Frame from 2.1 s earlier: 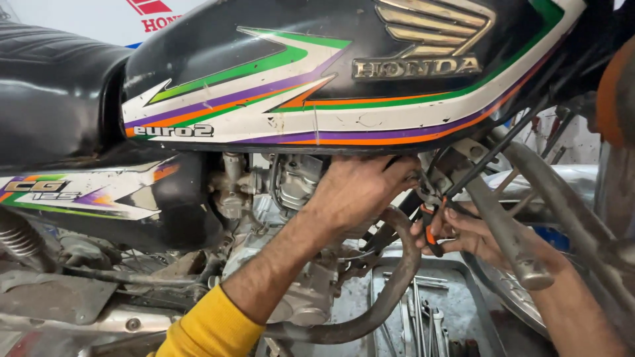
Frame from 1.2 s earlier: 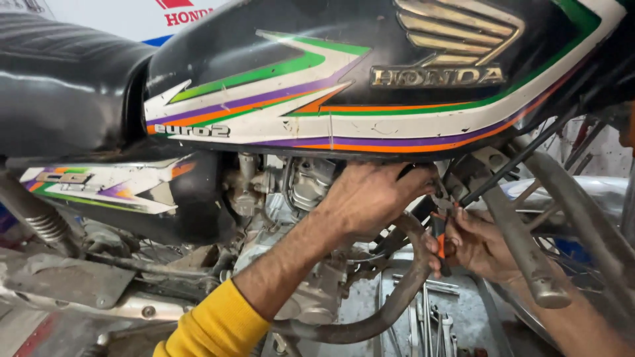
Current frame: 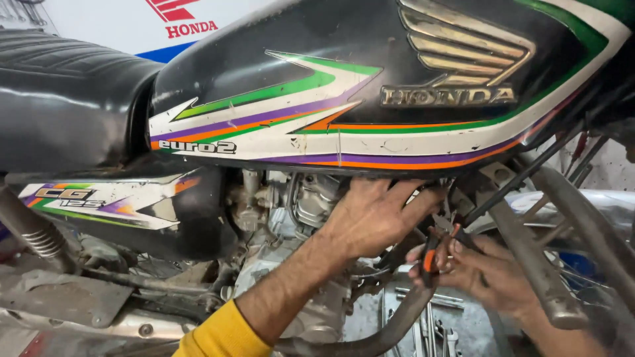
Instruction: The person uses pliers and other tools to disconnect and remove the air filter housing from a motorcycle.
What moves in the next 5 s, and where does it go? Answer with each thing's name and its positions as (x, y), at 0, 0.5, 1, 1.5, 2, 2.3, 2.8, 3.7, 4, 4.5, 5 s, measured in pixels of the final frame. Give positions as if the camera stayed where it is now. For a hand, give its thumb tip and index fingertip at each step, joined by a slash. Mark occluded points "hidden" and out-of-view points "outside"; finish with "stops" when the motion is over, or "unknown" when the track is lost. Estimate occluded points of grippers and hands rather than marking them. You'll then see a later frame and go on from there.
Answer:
orange and black pliers: (442, 241) (446, 243) (450, 239) (468, 227) (442, 251) (436, 246) (445, 248) (457, 235) (441, 252) (458, 227) (452, 259)
left hand: (416, 209)/(435, 189) (432, 211)/(434, 186) (431, 222)/(437, 188) (430, 220)/(438, 201) (414, 219)/(435, 194) (414, 217)/(439, 194) (422, 225)/(434, 196) (430, 216)/(432, 196) stops
right hand: (450, 247)/(431, 262) (458, 233)/(459, 270) (465, 246)/(438, 242) (457, 240)/(459, 233) (459, 245)/(458, 279) (446, 248)/(422, 256) (445, 248)/(425, 267) (444, 244)/(438, 259) (454, 242)/(441, 262) (447, 238)/(459, 244) (473, 254)/(453, 295)

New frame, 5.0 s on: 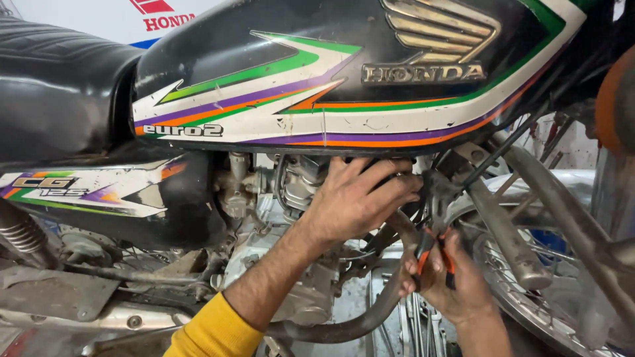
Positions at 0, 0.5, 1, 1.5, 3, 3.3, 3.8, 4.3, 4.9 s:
orange and black pliers: (436, 238) (423, 232) (401, 229) (397, 229) (415, 247) (421, 257) (421, 254) stops
right hand: (454, 233)/(436, 271) (436, 212)/(422, 250) (414, 209)/(399, 243) (411, 206)/(386, 225) (430, 232)/(414, 266) (432, 233)/(431, 273) (431, 233)/(429, 270) (435, 229)/(434, 264) (428, 226)/(423, 259)

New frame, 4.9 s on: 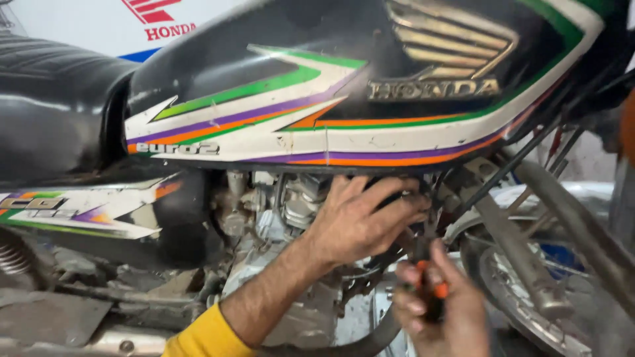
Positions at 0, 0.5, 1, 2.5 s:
orange and black pliers: (429, 268) (433, 265) (424, 297) (426, 327)
left hand: (420, 216)/(423, 199) (421, 216)/(425, 199) (417, 223)/(425, 191) (425, 200)/(429, 188)
right hand: (435, 242)/(431, 276) (442, 242)/(443, 283) (435, 303)/(424, 331) (418, 323)/(410, 351)

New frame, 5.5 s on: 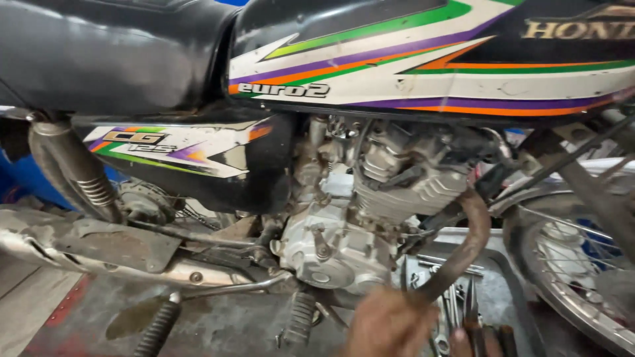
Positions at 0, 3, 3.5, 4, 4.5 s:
orange and black pliers: (474, 332) hidden outside outside (493, 329)
metal valve cover: (425, 141) hidden (235, 321) stops

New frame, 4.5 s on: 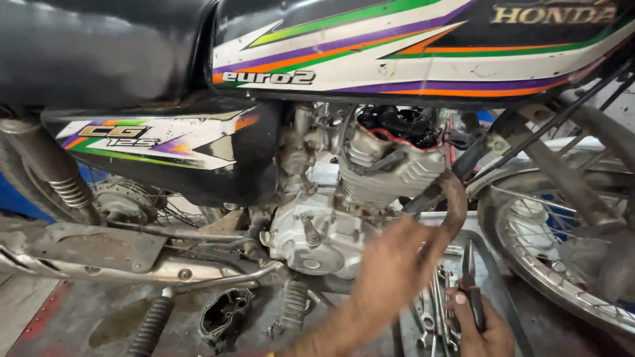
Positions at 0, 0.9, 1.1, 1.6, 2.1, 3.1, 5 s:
orange and black pliers: (469, 293) (439, 288) (438, 288) (458, 247) (457, 239) (451, 256) (427, 275)
red rubber gasket: (395, 141) hidden hidden (432, 145) (429, 143) (427, 143) (368, 125)
left hand: (442, 237)/(441, 237) (427, 149)/(417, 141) (417, 141)/(409, 143) (423, 142)/(415, 146) (425, 145)/(413, 139) (406, 141)/(408, 147) (431, 109)/(430, 128)
right hand: (460, 293)/(453, 286) (430, 288)/(423, 293) (429, 290)/(426, 288) (454, 253)/(441, 254) (450, 244)/(438, 242) (444, 259)/(436, 255) (420, 276)/(412, 275)

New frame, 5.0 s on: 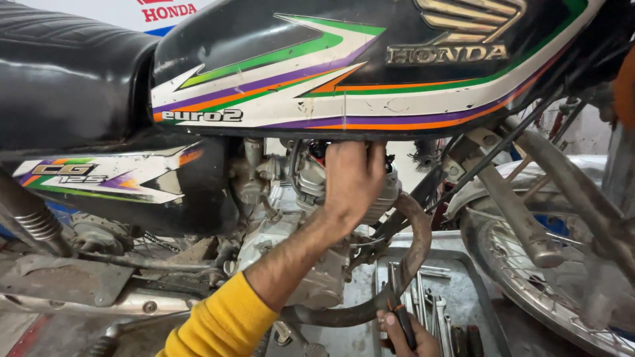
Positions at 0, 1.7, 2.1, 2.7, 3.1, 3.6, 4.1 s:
red rubber gasket: (317, 159) (286, 171) (251, 156) (308, 177) (304, 179) (326, 195) (308, 301)
left hand: (372, 144)/(373, 162) (251, 204)/(257, 186) (181, 149)/(188, 138) (310, 215)/(303, 198) (306, 205)/(312, 206) (325, 232)/(328, 230) (293, 313)/(298, 303)

